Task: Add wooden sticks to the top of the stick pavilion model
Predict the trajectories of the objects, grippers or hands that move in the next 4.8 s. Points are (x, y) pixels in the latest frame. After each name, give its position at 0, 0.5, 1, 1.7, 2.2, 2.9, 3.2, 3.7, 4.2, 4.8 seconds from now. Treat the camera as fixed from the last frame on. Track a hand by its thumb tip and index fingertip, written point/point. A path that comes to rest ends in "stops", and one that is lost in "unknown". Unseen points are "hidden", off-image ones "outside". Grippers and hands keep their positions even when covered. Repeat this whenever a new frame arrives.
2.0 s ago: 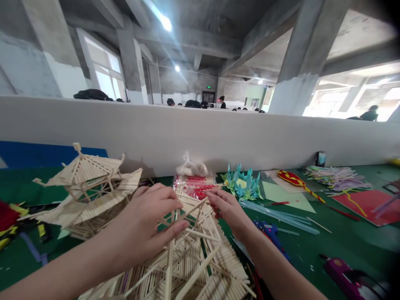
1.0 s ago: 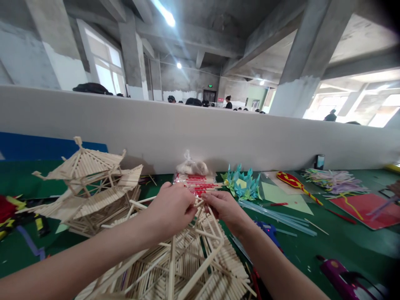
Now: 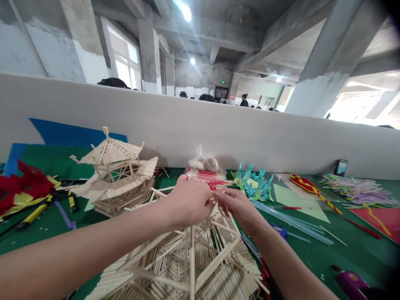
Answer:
left hand: (211, 201)/(202, 214) (211, 200)/(202, 213) (210, 201)/(202, 215) (215, 203)/(197, 205) (203, 205)/(195, 207) (206, 206)/(194, 211) (206, 206)/(195, 210) (207, 204)/(195, 207) (207, 204)/(198, 212) (216, 201)/(203, 207)
right hand: (214, 191)/(218, 205) (213, 192)/(219, 205) (214, 193)/(219, 204) (224, 190)/(226, 205) (216, 194)/(221, 206) (227, 211)/(225, 217) (222, 219)/(216, 221) (234, 200)/(228, 200) (215, 193)/(216, 198) (235, 184)/(228, 191)

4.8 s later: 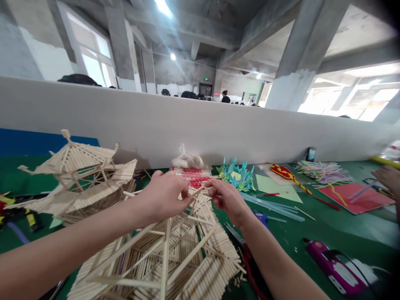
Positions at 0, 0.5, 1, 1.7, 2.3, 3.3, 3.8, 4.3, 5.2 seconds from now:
blue hot glue gun: (261, 218) (261, 218) (261, 218) (264, 200) (245, 194) (240, 195) stops
left hand: (193, 197)/(181, 206) (193, 195)/(184, 204) (187, 198)/(180, 203) (185, 197)/(180, 205) (186, 197)/(178, 205) (188, 196)/(179, 206) (187, 197)/(178, 204) stops
right hand: (211, 179)/(206, 187) (222, 182)/(217, 189) (273, 250)/(272, 243) (268, 213)/(265, 218) (253, 212)/(249, 205) (245, 214)/(239, 200) (244, 214)/(238, 200) stops

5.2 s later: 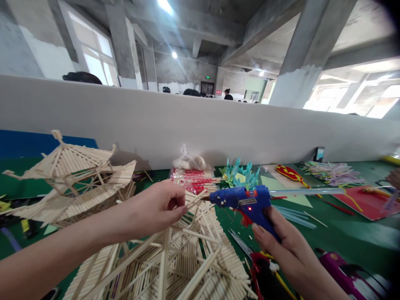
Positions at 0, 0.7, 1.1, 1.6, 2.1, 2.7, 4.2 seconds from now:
blue hot glue gun: (247, 202) (244, 204) (245, 200) (246, 199) (256, 200) (267, 198) hidden
right hand: (254, 226)/(247, 213) (254, 228)/(246, 214) (254, 225)/(245, 212) (254, 226)/(245, 213) (263, 226)/(260, 210) (272, 224)/(267, 221) (237, 200)/(234, 195)

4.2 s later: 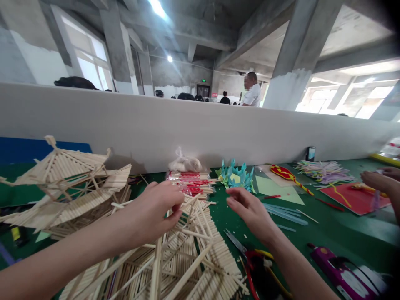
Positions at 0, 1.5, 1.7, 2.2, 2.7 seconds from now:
thin wooden stick: (191, 201) (189, 207) (184, 209) (187, 207) (188, 207)
left hand: (175, 210)/(171, 219) (177, 209)/(172, 218) (175, 200)/(158, 218) (177, 211)/(172, 222) (177, 211)/(171, 222)
right hand: (229, 199)/(227, 195) (183, 199)/(182, 190) (184, 197)/(183, 190) (183, 201)/(183, 189) (183, 201)/(184, 189)

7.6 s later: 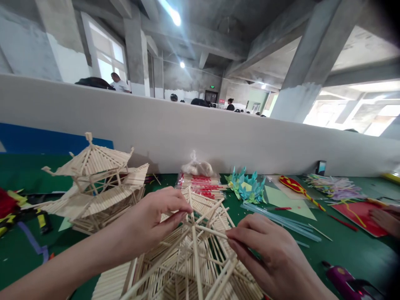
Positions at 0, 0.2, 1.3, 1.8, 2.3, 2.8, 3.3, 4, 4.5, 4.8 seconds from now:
thin wooden stick: (211, 232) (210, 230) (212, 230) (220, 231) (230, 235) (230, 234) (229, 233) (228, 233) (221, 231) (241, 239)
left hand: (186, 213)/(193, 219) (185, 212)/(192, 220) (201, 214)/(207, 224) (211, 228)/(203, 238) (208, 223)/(202, 236) (209, 224)/(202, 236) (210, 224)/(203, 236) (212, 218)/(209, 226) (207, 201)/(206, 206) (239, 233)/(235, 244)
right hand: (235, 241)/(227, 248) (233, 238)/(223, 243) (232, 236)/(226, 246) (231, 237)/(223, 239) (258, 243)/(248, 240) (251, 247)/(243, 239) (254, 245)/(243, 240) (251, 246)/(242, 243) stops

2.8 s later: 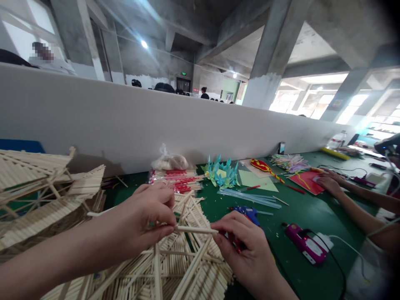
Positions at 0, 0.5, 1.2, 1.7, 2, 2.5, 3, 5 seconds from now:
thin wooden stick: (196, 230) (195, 229) (193, 230) (187, 229) (206, 233) (200, 234) (190, 232) (195, 230)
left hand: (173, 225)/(165, 240) (173, 225)/(166, 240) (173, 219)/(173, 227) (161, 203)/(165, 208) (200, 230)/(199, 241) (187, 215)/(192, 219) (162, 216)/(165, 223) (170, 224)/(168, 235)
right hand: (218, 236)/(210, 231) (220, 234)/(210, 232) (218, 236)/(210, 235) (218, 236)/(211, 235) (220, 237)/(211, 235) (226, 237)/(217, 235) (222, 240)/(214, 240) (226, 239)/(216, 227)

